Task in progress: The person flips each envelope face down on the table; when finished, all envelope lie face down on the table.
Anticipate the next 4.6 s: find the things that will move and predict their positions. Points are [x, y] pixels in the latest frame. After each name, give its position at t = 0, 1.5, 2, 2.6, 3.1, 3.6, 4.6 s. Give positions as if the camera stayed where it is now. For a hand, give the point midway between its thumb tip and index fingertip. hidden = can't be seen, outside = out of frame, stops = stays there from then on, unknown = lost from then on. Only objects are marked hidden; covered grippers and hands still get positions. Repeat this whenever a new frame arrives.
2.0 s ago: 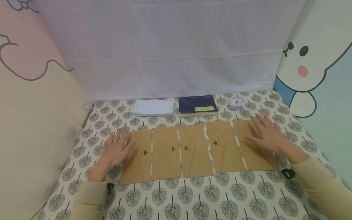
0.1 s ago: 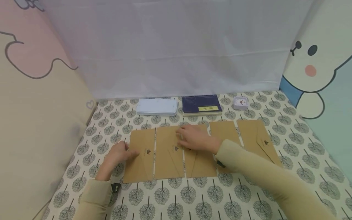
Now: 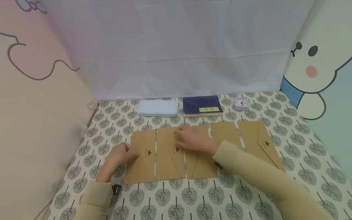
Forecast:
right hand: [174, 139] [153, 155] stops

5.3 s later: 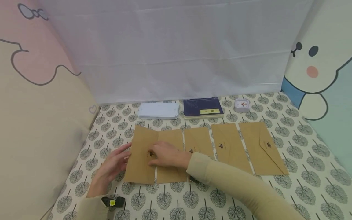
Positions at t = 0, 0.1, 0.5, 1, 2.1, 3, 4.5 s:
left hand: [131, 147] [132, 146] [138, 145] [142, 147] [138, 146] [131, 153] [130, 155]
right hand: [147, 158] [147, 158] [143, 154] [139, 152] [139, 145] [150, 154] [151, 162]

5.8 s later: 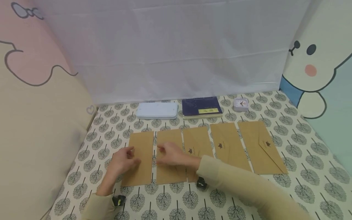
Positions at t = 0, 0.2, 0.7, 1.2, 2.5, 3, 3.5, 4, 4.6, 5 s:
brown paper envelope: [170, 156] [170, 156] [170, 156] [170, 156] [170, 156] [170, 154] [168, 153] [167, 152] [166, 151] [166, 147]
left hand: [135, 154] [141, 153] [151, 154] [156, 156] [158, 156] [162, 153] [164, 152] [166, 149] [166, 146] [166, 143]
right hand: [156, 154] [160, 153] [172, 150] [178, 151] [178, 146] [181, 142] [177, 140] [171, 148] [167, 151] [165, 149]

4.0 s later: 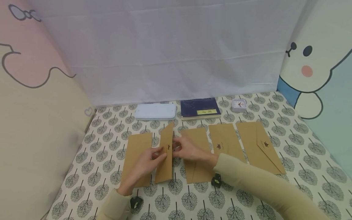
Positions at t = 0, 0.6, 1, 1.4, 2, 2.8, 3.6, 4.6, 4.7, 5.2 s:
left hand: [164, 150] [165, 148] [164, 145] [163, 144] [154, 143] [151, 150] [155, 159] [158, 156] [161, 155] [177, 155]
right hand: [169, 149] [165, 152] [164, 150] [163, 149] [167, 150] [174, 153] [175, 154] [179, 155] [181, 155] [192, 152]

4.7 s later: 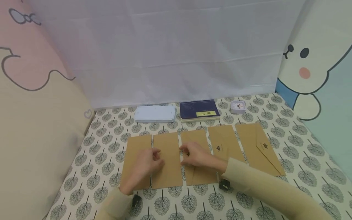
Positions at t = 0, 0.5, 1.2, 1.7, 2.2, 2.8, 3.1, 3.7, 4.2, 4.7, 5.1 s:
brown paper envelope: [197, 157] [197, 157] [197, 157] [197, 157] [198, 156] [198, 155] [198, 155] [199, 153] [197, 150] [195, 149] [195, 148]
left hand: [160, 156] [177, 157] [184, 165] [183, 165] [180, 164] [184, 164] [190, 161] [195, 153] [195, 145] [195, 143] [192, 142]
right hand: [180, 156] [191, 154] [205, 153] [205, 156] [205, 152] [208, 148] [209, 146] [202, 151] [197, 150] stops

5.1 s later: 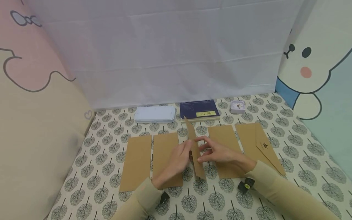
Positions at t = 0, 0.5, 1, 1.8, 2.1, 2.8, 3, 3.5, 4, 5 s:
brown paper envelope: [195, 149] [195, 152] [197, 154] stops
left hand: [192, 142] [186, 141] [183, 149] [184, 160] [184, 162] [198, 150] [207, 148] [217, 155] stops
right hand: [195, 150] [199, 153] [204, 152] [204, 152] [203, 153] [213, 146] [217, 146] [228, 146] [232, 147] [234, 144]

